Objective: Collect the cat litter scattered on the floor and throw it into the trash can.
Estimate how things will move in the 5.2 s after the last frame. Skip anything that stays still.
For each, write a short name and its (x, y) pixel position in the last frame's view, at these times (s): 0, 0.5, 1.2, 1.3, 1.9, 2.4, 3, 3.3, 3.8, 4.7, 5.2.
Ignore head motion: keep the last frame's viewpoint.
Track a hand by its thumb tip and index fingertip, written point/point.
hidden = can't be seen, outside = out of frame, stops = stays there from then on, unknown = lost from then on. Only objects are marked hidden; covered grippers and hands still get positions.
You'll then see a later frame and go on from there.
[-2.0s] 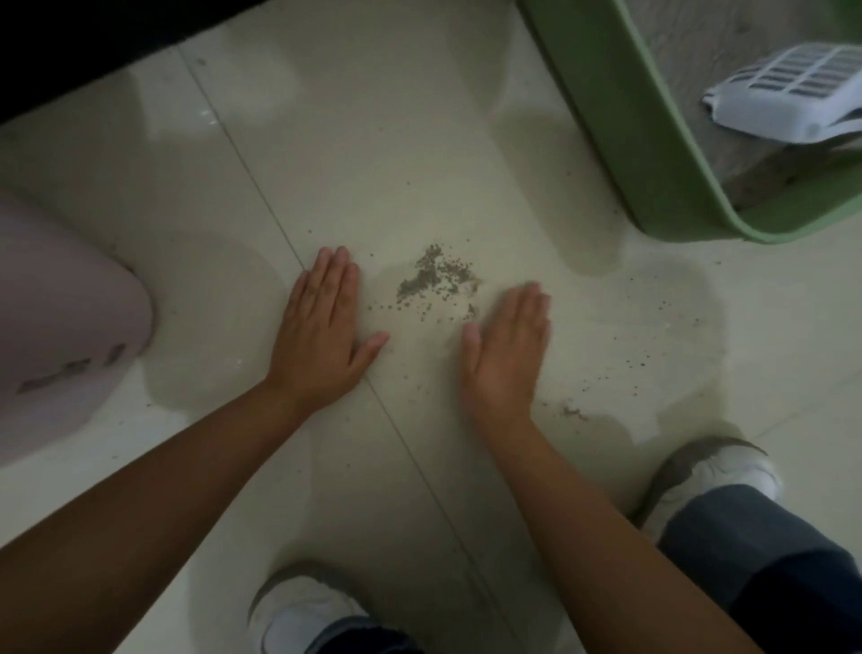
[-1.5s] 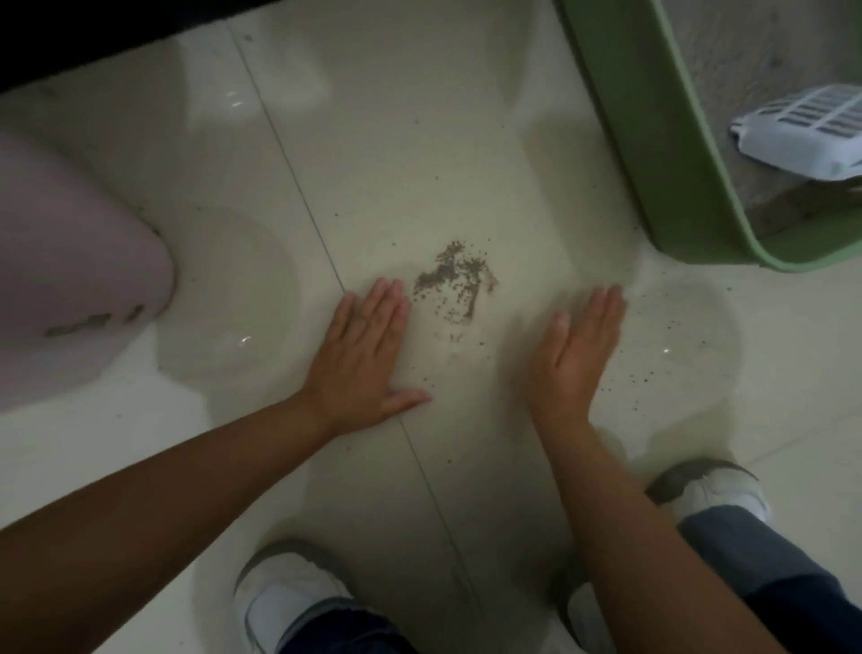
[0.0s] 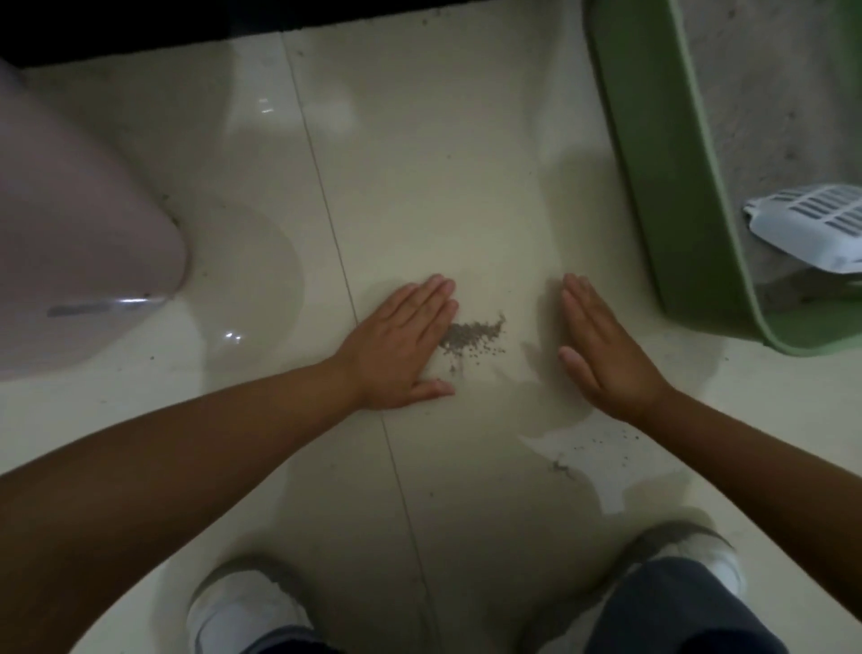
gray cat litter granules: (470, 336) (468, 340) (464, 345) (466, 345) (474, 344) (500, 348) (475, 360) (344, 369) (338, 381) (329, 375) (325, 389)
left hand: (467, 369)/(444, 298) (515, 355)/(511, 311) (431, 380)/(397, 302) (414, 373)/(379, 299) (448, 348)/(493, 317) (441, 381)/(435, 388) (450, 315)/(461, 326) (357, 347)/(363, 370) (340, 379)/(380, 376) (311, 334)/(372, 356) (331, 354)/(358, 381)
right hand: (553, 329)/(563, 285) (566, 336)/(577, 304) (457, 347)/(473, 308) (438, 375)/(454, 339) (557, 340)/(553, 283) (562, 340)/(549, 275) (536, 356)/(543, 316) (456, 364)/(450, 333) (459, 373)/(457, 362) (389, 352)/(385, 343) (419, 344)/(423, 333)

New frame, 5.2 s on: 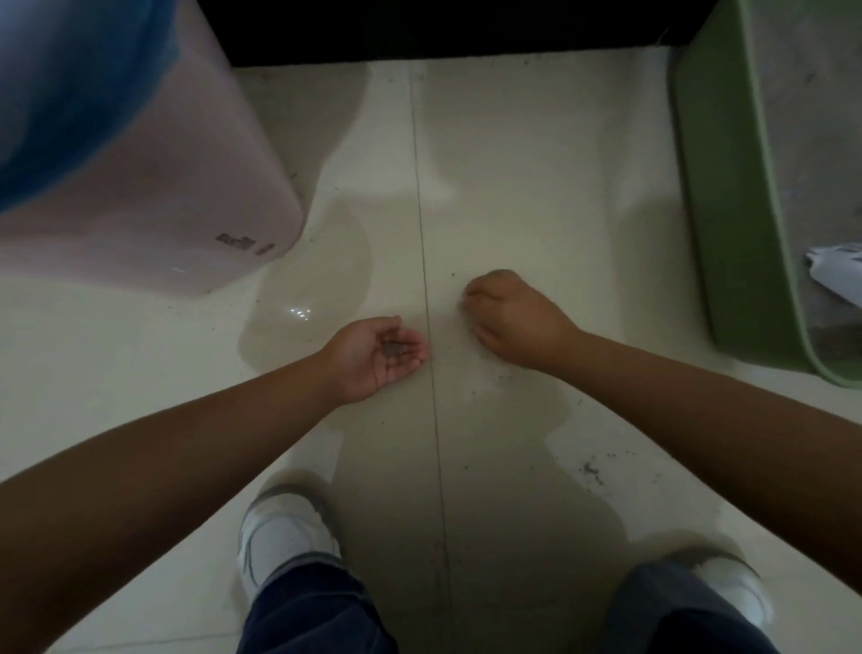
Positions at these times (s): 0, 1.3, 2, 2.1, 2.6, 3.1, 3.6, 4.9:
gray cat litter granules: (393, 349) (402, 340) (393, 338) (398, 340) (424, 353) (413, 350) (419, 357) (366, 339)
left hand: (401, 323)/(424, 344) (407, 301)/(438, 333) (396, 300)/(425, 327) (401, 303)/(429, 331) (403, 298)/(459, 346) (389, 292)/(448, 345) (417, 320)/(455, 354) (362, 295)/(390, 326)
right hand: (479, 326)/(482, 321) (518, 355)/(520, 340) (512, 355)/(528, 333) (519, 324)/(538, 303) (539, 381)/(523, 357) (537, 358)/(536, 366) (500, 320)/(490, 329) (461, 378)/(459, 322)

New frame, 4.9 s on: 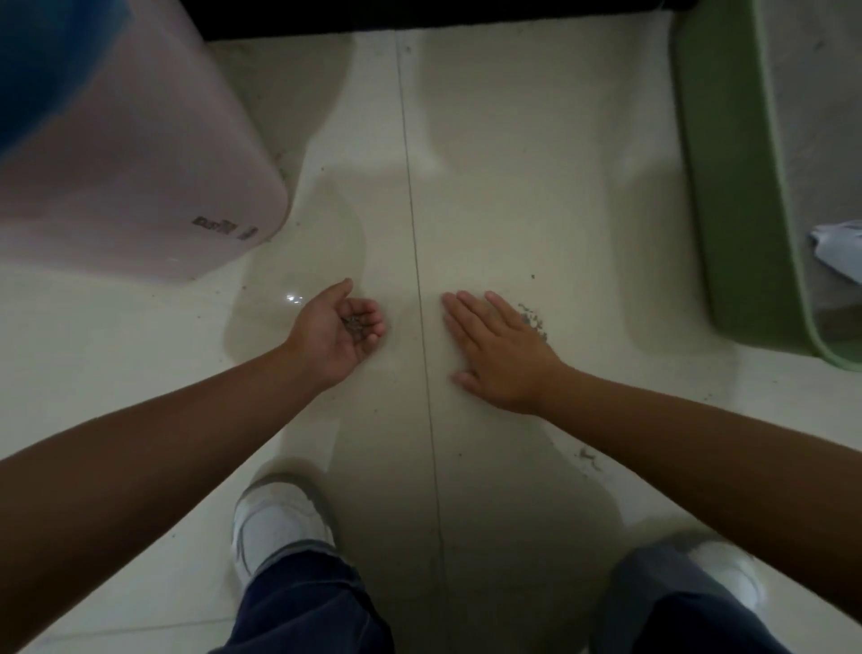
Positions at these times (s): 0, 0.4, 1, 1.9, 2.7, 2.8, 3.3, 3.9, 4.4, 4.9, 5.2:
gray cat litter granules: (356, 326) (404, 341) (406, 344) (405, 349) (396, 353) (394, 352) (395, 326) (398, 336) (404, 337) (406, 345) (411, 349)
left hand: (352, 281)/(379, 313) (402, 301)/(435, 327) (411, 305)/(438, 334) (407, 322)/(428, 336) (401, 322)/(422, 339) (400, 321)/(421, 338) (390, 285)/(429, 313) (391, 298)/(435, 324) (406, 304)/(442, 329) (403, 311)/(436, 334) (408, 320)/(441, 342)
right hand: (455, 364)/(453, 307) (517, 323)/(532, 303) (529, 358)/(521, 349) (504, 298)/(497, 304) (517, 347)/(536, 353) (513, 340)/(528, 343) (564, 394)/(540, 374) (492, 306)/(485, 304) (535, 345)/(536, 336) (561, 404)/(553, 381) (503, 325)/(499, 331)

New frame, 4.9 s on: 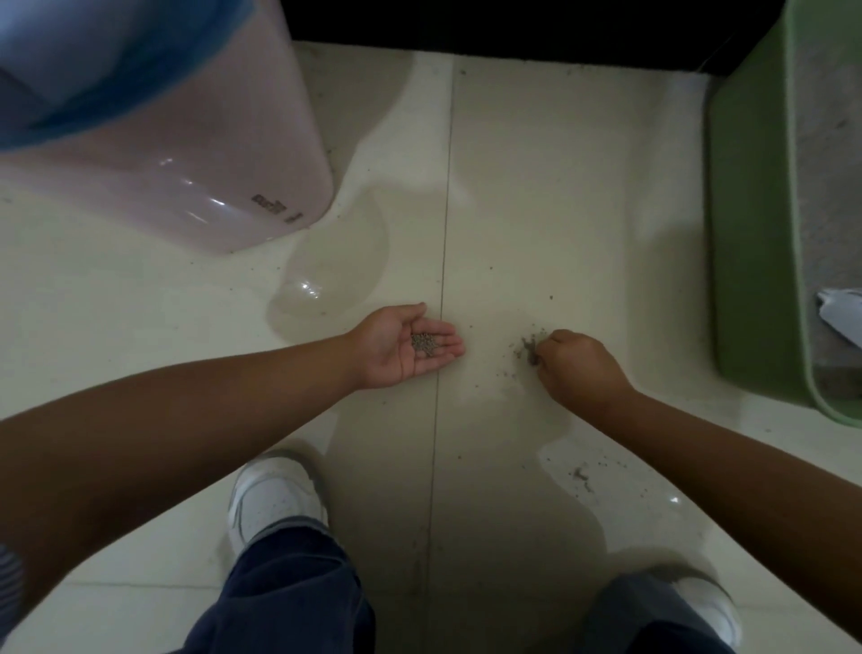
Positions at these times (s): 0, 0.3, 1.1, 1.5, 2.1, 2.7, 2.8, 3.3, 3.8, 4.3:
gray cat litter granules: (424, 344) (428, 349) (425, 341) (432, 343) (438, 347) (432, 341) (432, 343) (430, 346) (438, 355) (418, 352)
left hand: (426, 312)/(454, 338) (428, 321)/(458, 346) (434, 317)/(462, 337) (437, 320)/(468, 340) (444, 323)/(475, 343) (439, 319)/(465, 338) (438, 320)/(464, 339) (436, 321)/(462, 340) (441, 334)/(469, 352) (426, 330)/(446, 347)
right hand: (563, 423)/(558, 399) (519, 338)/(514, 344) (538, 372)/(538, 369) (561, 404)/(550, 385) (553, 321)/(547, 323) (537, 353)/(522, 350) (528, 368)/(510, 354) (571, 389)/(574, 401) (471, 354)/(462, 346) (529, 291)/(529, 301)

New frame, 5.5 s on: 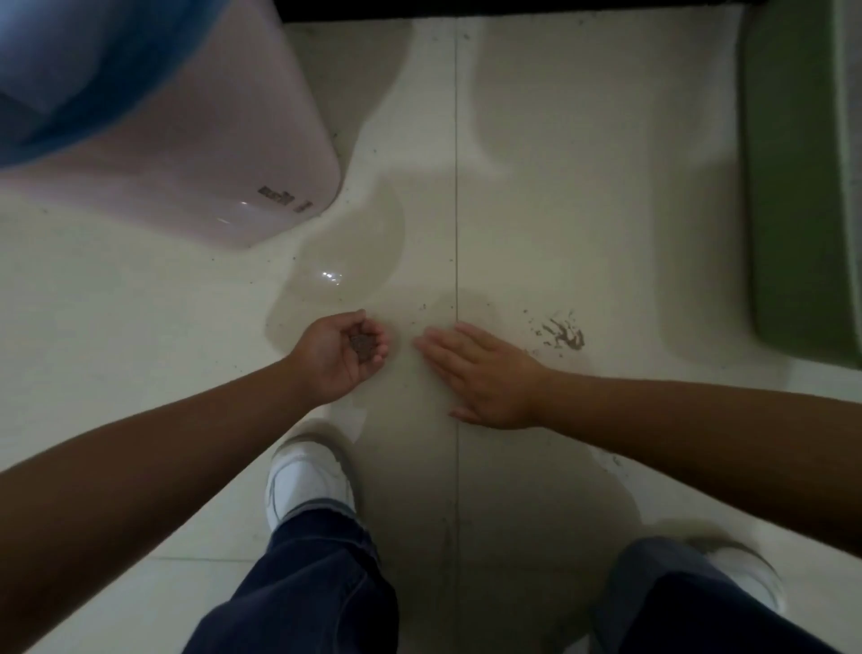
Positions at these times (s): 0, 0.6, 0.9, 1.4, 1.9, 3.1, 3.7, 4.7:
gray cat litter granules: (362, 344) (407, 327) (427, 329) (433, 332) (471, 344) (476, 340) (462, 327) (465, 342)
left hand: (367, 315)/(383, 330) (414, 299)/(430, 318) (432, 300)/(447, 319) (439, 303)/(452, 322) (480, 320)/(504, 341) (489, 316)/(505, 335) (475, 302)/(491, 321) (475, 321)/(492, 337)
right hand: (448, 407)/(442, 355) (505, 373)/(540, 331) (474, 375)/(499, 334) (536, 360)/(566, 334) (549, 347)/(556, 333) (560, 349)/(563, 353) (576, 352)/(581, 360) (564, 353)/(572, 354)

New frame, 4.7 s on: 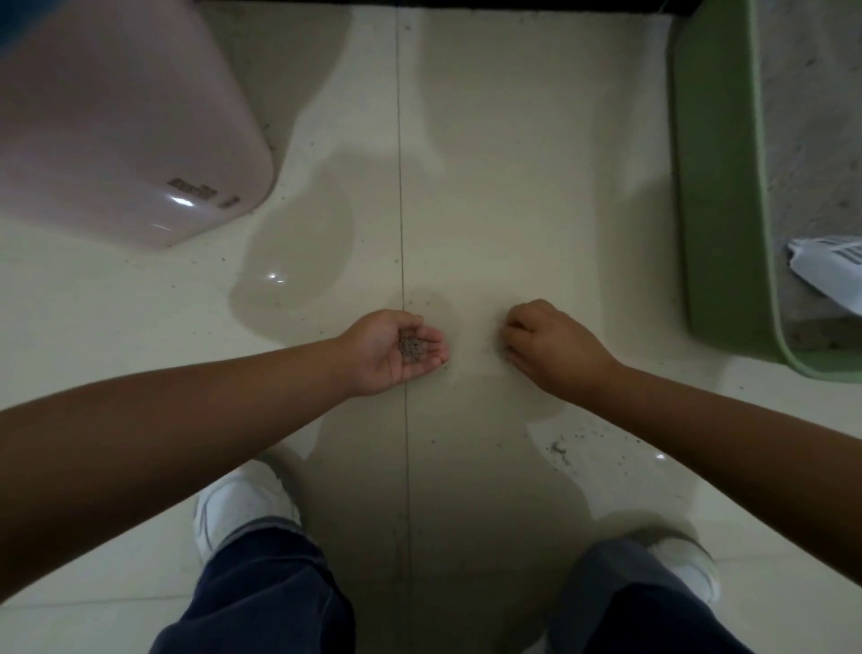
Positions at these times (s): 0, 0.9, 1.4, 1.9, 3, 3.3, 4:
gray cat litter granules: (412, 347) (421, 342) (408, 343) (409, 337) (389, 346) (356, 331) (395, 341)
left hand: (422, 324)/(439, 341) (424, 314)/(450, 334) (415, 322)/(435, 338) (418, 316)/(436, 331) (400, 323)/(419, 340) (360, 296)/(369, 316) (406, 310)/(414, 330)
right hand: (512, 355)/(521, 355) (468, 333)/(461, 332) (542, 368)/(528, 354) (535, 344)/(536, 359) (518, 371)/(521, 380) (432, 320)/(441, 330) (504, 320)/(506, 307)

